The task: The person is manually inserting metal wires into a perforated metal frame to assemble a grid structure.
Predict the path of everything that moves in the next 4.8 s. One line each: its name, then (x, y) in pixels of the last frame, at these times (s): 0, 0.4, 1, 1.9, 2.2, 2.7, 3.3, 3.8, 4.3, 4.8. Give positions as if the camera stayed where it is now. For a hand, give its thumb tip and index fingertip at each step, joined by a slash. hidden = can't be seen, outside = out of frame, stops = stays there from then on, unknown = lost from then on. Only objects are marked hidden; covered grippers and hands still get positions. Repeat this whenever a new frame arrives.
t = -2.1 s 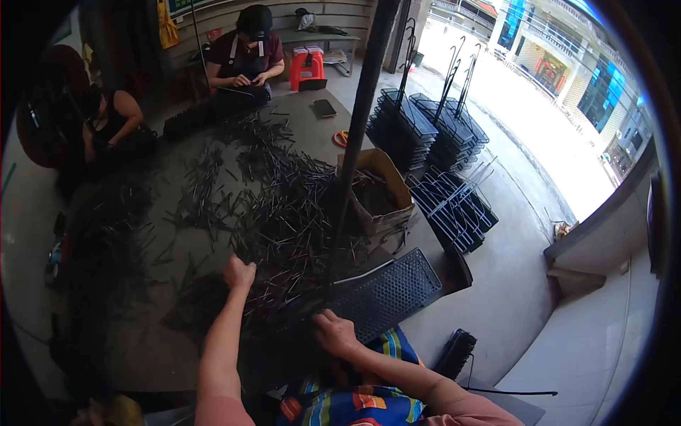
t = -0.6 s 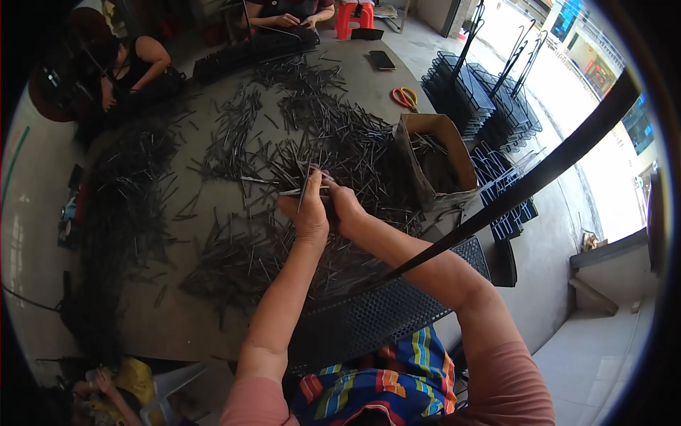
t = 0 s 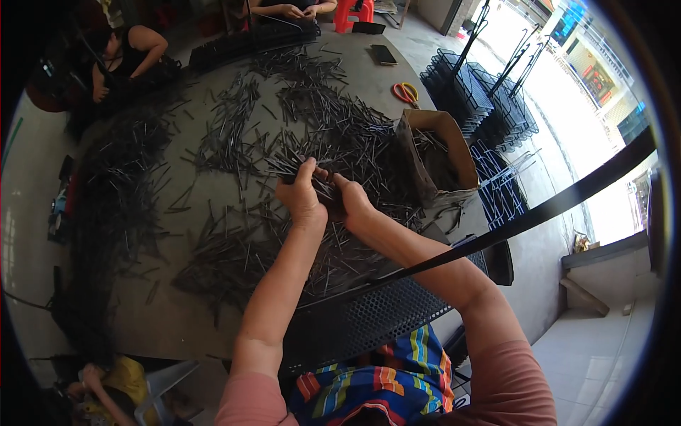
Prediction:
bundle of thin dark metal wires: (306, 176) (324, 176) (324, 242) (222, 304) (225, 298) (236, 311) (302, 378) (286, 382) (266, 374) (259, 369)
left hand: (316, 163)/(308, 160) (347, 176)/(333, 168) (333, 229)/(334, 222) (236, 304)/(233, 303) (237, 297)/(236, 298) (248, 323)/(241, 315) (310, 382)/(310, 371) (301, 387)/(301, 379) (279, 376)/(277, 370) (275, 370)/(271, 362)
right hand: (336, 172)/(319, 178) (341, 170)/(321, 171) (334, 168)/(323, 179) (412, 182)/(410, 176) (406, 307)/(404, 302) (293, 363)/(286, 352) (318, 348)/(318, 333) (284, 332)/(285, 328) (258, 323)/(256, 321) (267, 348)/(266, 343)

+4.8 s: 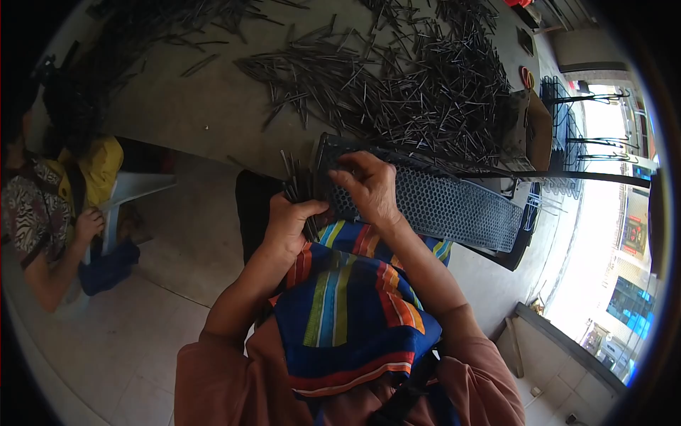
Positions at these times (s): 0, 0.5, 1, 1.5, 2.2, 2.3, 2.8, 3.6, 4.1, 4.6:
bundle of thin dark metal wires: (303, 195) (315, 194) (307, 194) (309, 193) (305, 190) (306, 188) (309, 188) (313, 186) (326, 189) (321, 189)
left hand: (325, 203)/(323, 193) (333, 211)/(336, 199) (324, 205)/(325, 201) (327, 204)/(328, 201) (320, 201)/(322, 195) (322, 201)/(324, 194) (326, 201)/(328, 195) (329, 198)/(331, 191) (341, 203)/(344, 191) (337, 200)/(338, 194)
right hand: (336, 172)/(339, 165) (340, 185)/(341, 183) (369, 154)/(369, 149) (365, 154)/(368, 147) (349, 150)/(352, 142) (349, 158)/(353, 150) (377, 160)/(377, 155) (365, 159)/(367, 150) (352, 178)/(354, 170) (387, 164)/(390, 156)

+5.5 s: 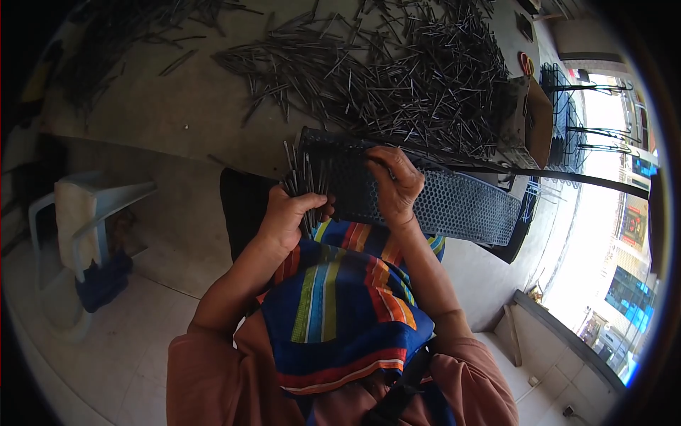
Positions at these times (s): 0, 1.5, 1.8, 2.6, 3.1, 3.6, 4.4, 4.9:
bundle of thin dark metal wires: (308, 185) (315, 186) (315, 184) (324, 187) (326, 185) (326, 184) (334, 189) (336, 194)
left hand: (322, 197)/(325, 190) (330, 196)/(333, 188) (331, 193)/(334, 188) (347, 200)/(349, 189) (346, 197)/(347, 192) (344, 193)/(346, 188) (351, 197)/(353, 192) (354, 201)/(358, 191)
right hand: (370, 163)/(373, 153) (396, 156)/(401, 153) (376, 158)/(381, 154) (368, 177)/(371, 161) (407, 162)/(406, 156) (405, 170)/(405, 161) (406, 169)/(404, 162) (390, 166)/(392, 154)

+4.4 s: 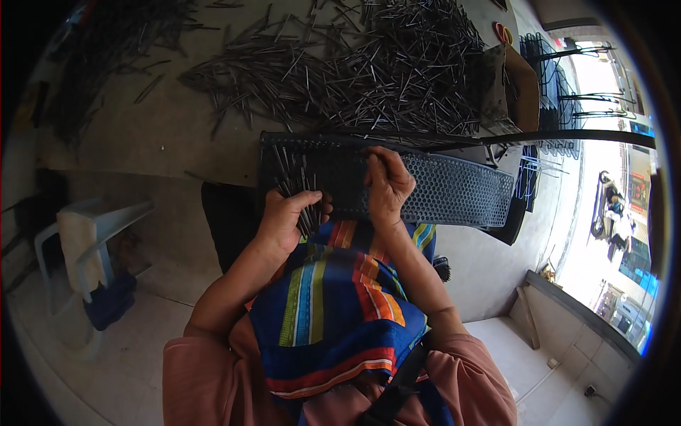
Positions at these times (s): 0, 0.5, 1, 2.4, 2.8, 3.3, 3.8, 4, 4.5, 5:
bundle of thin dark metal wires: (300, 189) (302, 194) (299, 179) (316, 198) stops
left hand: (317, 195)/(320, 189) (321, 198)/(325, 188) (319, 178)/(322, 168) (336, 205)/(340, 200) (336, 205)/(339, 200) (336, 203)/(340, 198) (340, 206)/(343, 196) (338, 203)/(341, 194) (336, 208)/(341, 202) (338, 204)/(341, 196)
right hand: (371, 158)/(368, 151) (353, 157)/(353, 145) (354, 157)/(352, 146) (382, 156)/(381, 154) (374, 156)/(374, 152) (362, 155)/(365, 144) (348, 188)/(348, 179) (373, 172)/(372, 170) (377, 158)/(382, 152) (368, 165)/(370, 161)

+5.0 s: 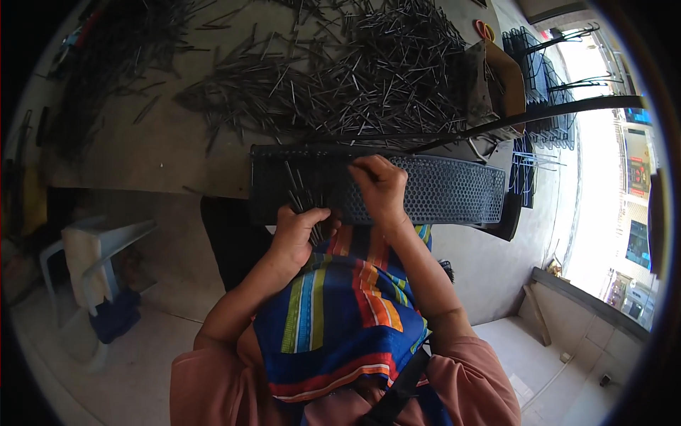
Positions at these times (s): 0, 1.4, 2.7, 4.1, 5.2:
bundle of thin dark metal wires: (306, 203) (245, 216) (248, 217) (249, 216) (258, 214)
black perforated metal frame with long handle: (380, 187) (358, 190) (359, 188) stops
left hand: (326, 211)/(329, 203) (265, 216)/(265, 210) (267, 217)/(270, 208) (263, 209)/(266, 202) (272, 208)/(277, 203)
right hand: (352, 171)/(354, 167) (271, 205)/(262, 198) (268, 206)/(270, 204) (274, 161)/(275, 152) (304, 163)/(302, 157)

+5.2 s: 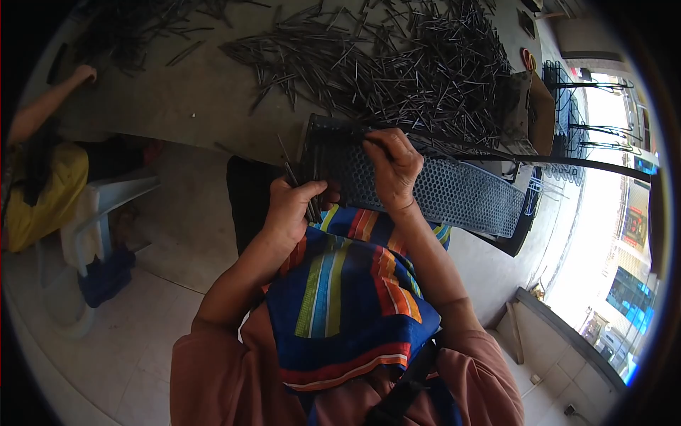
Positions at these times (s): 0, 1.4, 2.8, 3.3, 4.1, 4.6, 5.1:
bundle of thin dark metal wires: (305, 185) (321, 188) (324, 187) (325, 188) (337, 184) (338, 183) (334, 179)
left hand: (323, 182)/(327, 177) (338, 187)/(344, 180) (341, 186)/(346, 180) (344, 188)/(350, 185) (354, 193)/(363, 185) (354, 190)/(360, 187) (352, 182)/(358, 180)
right hand: (368, 144)/(369, 137) (379, 145)/(380, 139) (395, 148)/(399, 144) (384, 152)/(387, 146) (410, 156)/(412, 149) (404, 160)/(405, 152) (396, 153)/(399, 144)

